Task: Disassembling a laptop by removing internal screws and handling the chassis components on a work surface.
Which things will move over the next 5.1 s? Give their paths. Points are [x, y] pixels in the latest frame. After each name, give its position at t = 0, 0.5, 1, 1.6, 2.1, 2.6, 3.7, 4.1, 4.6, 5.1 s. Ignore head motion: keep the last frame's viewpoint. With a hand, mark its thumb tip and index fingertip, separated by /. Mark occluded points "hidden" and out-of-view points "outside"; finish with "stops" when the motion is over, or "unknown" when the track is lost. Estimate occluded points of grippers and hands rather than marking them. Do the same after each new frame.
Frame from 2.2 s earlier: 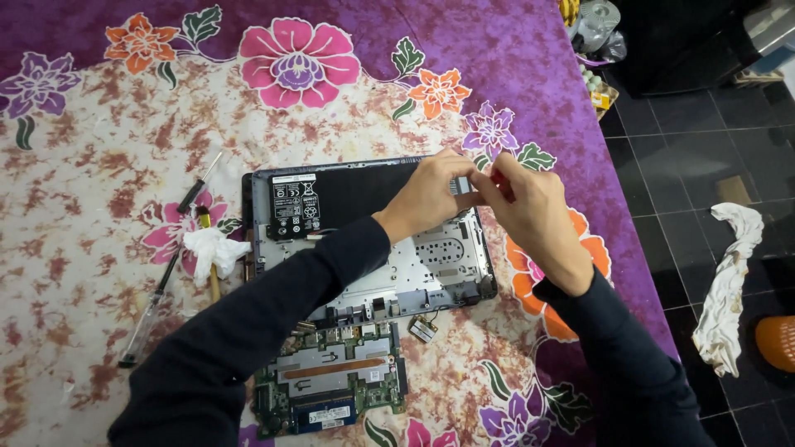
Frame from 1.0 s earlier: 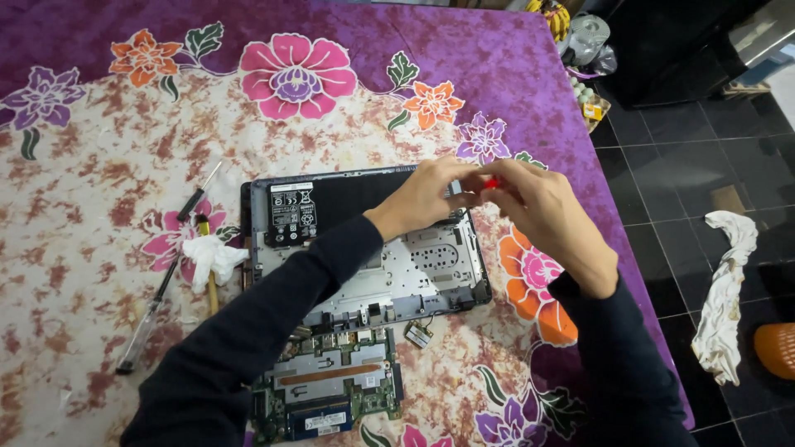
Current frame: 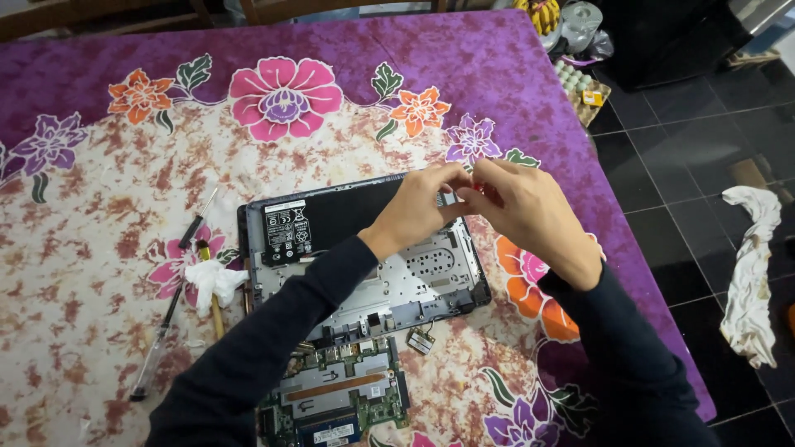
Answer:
red-handled screwdriver: [483, 189] [483, 187] [487, 186] [491, 185] [469, 194] [478, 192] [469, 196] [474, 187] [474, 190] [485, 184]
left hand: [480, 209]/[474, 187] [480, 206]/[474, 190] [489, 210]/[479, 193] [485, 209]/[477, 197] [470, 216]/[461, 203] [471, 209]/[465, 198] [470, 216]/[468, 209] [476, 202]/[467, 196] [474, 204]/[470, 201] [482, 202]/[481, 185]
right hand: [461, 197]/[479, 185] [464, 196]/[477, 188] [476, 193]/[484, 188] [482, 193]/[487, 186] [461, 203]/[459, 187] [461, 202]/[469, 188] [461, 205]/[468, 195] [459, 198]/[478, 193] [478, 189]/[466, 182] [478, 188]/[480, 185]

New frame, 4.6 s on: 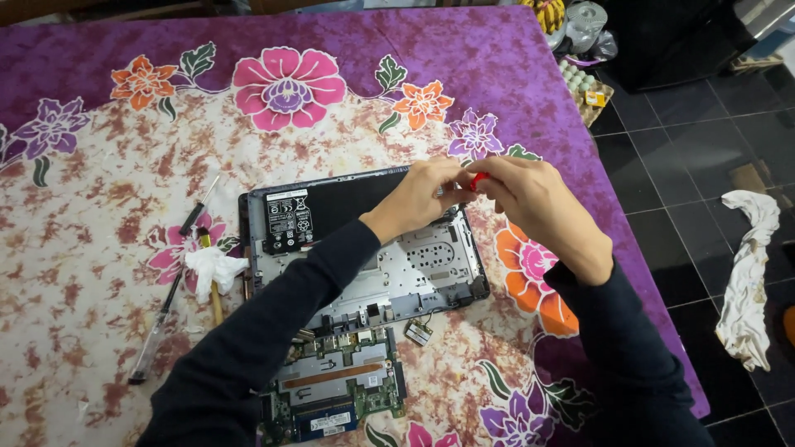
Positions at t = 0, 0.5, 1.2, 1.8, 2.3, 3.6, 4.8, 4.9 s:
left hand: [477, 197]/[472, 193] [484, 194]/[484, 178] [486, 195]/[479, 191] [482, 201]/[475, 193] [479, 199]/[473, 192] [480, 203]/[477, 193] stops
right hand: [481, 181]/[469, 174] [480, 180]/[483, 178] [485, 181]/[483, 174] [483, 187]/[484, 180] [478, 185]/[485, 177] [469, 189]/[479, 180] [469, 190]/[476, 179] [472, 190]/[484, 181]

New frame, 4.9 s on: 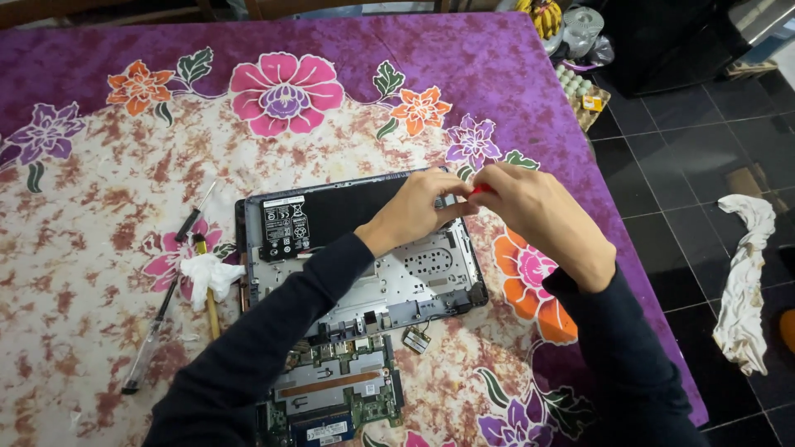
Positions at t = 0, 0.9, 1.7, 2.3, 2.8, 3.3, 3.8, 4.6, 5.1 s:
left hand: [479, 208]/[477, 203] [480, 211]/[480, 205] [482, 214]/[480, 207] [484, 211]/[483, 209] [484, 208]/[474, 194] [475, 206]/[484, 153] [483, 207]/[492, 142] [481, 210]/[491, 138] [480, 208]/[491, 163]

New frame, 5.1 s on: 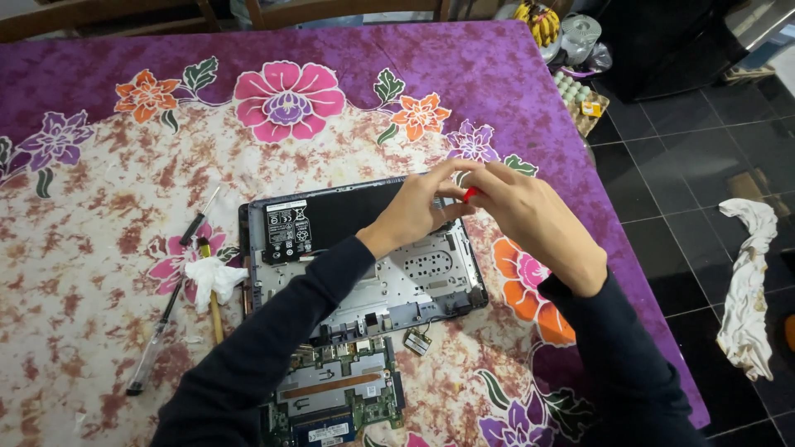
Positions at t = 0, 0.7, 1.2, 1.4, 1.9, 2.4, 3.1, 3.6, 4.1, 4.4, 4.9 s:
red-handled screwdriver: [470, 195] [477, 194] [480, 194] [481, 186] [473, 198] [482, 192] [477, 194] [480, 187] stops
left hand: [477, 209]/[488, 165] [479, 213]/[481, 183] [480, 215]/[484, 185] [481, 213]/[486, 183] [480, 212]/[484, 173] [480, 216]/[485, 179] [480, 214]/[486, 181] [474, 213]/[490, 175] [475, 207]/[492, 165] [485, 211]/[488, 159] [473, 206]/[489, 167]
right hand: [468, 200]/[473, 191] [467, 207]/[472, 185] [474, 204]/[482, 195] [471, 201]/[486, 188] [472, 205]/[476, 190] [475, 204]/[487, 194] [477, 204]/[485, 193] [470, 200]/[480, 189] [472, 199]/[481, 190] [468, 190]/[493, 190] [469, 201]/[471, 180]

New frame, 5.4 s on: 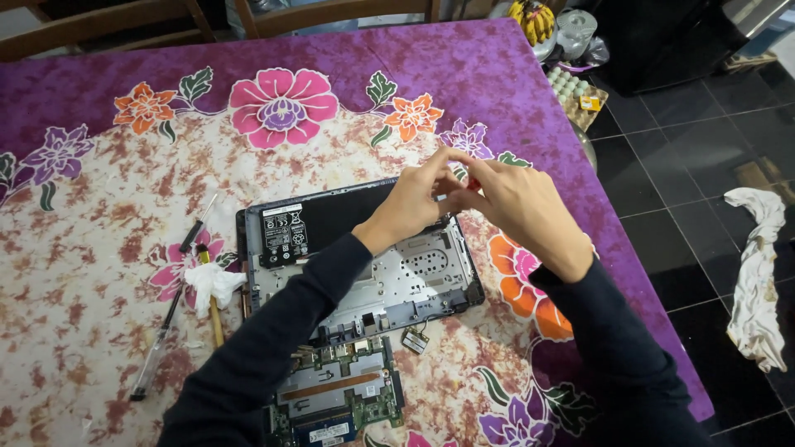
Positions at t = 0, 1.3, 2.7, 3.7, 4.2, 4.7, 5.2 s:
red-handled screwdriver: [473, 185] [469, 185] [473, 187] [475, 188] [478, 189] [470, 198] [466, 200]
left hand: [475, 201]/[476, 161] [474, 209]/[475, 173] [470, 210]/[482, 172] [472, 208]/[479, 176] [472, 211]/[480, 177] [476, 215]/[483, 182] [409, 195]/[418, 163]
right hand: [449, 194]/[472, 183] [449, 196]/[465, 185] [468, 199]/[480, 189] [462, 194]/[481, 188] [459, 196]/[482, 192] [471, 208]/[470, 192] [452, 205]/[485, 197]

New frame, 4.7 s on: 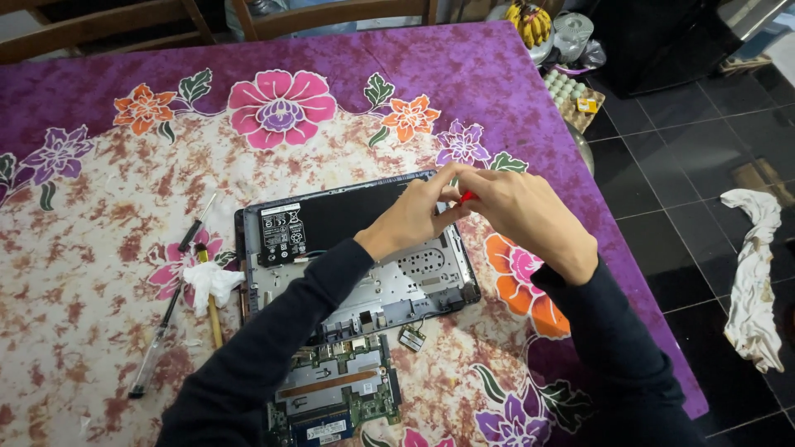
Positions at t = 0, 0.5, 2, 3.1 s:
red-handled screwdriver: [467, 196] [463, 198] [451, 206] [476, 190]
left hand: [473, 213]/[480, 180] [407, 192]/[415, 161] [244, 264]/[248, 254] [254, 257]/[246, 232]
right hand: [468, 206]/[467, 190] [449, 203]/[482, 196] [448, 206]/[472, 202] [452, 203]/[465, 207]

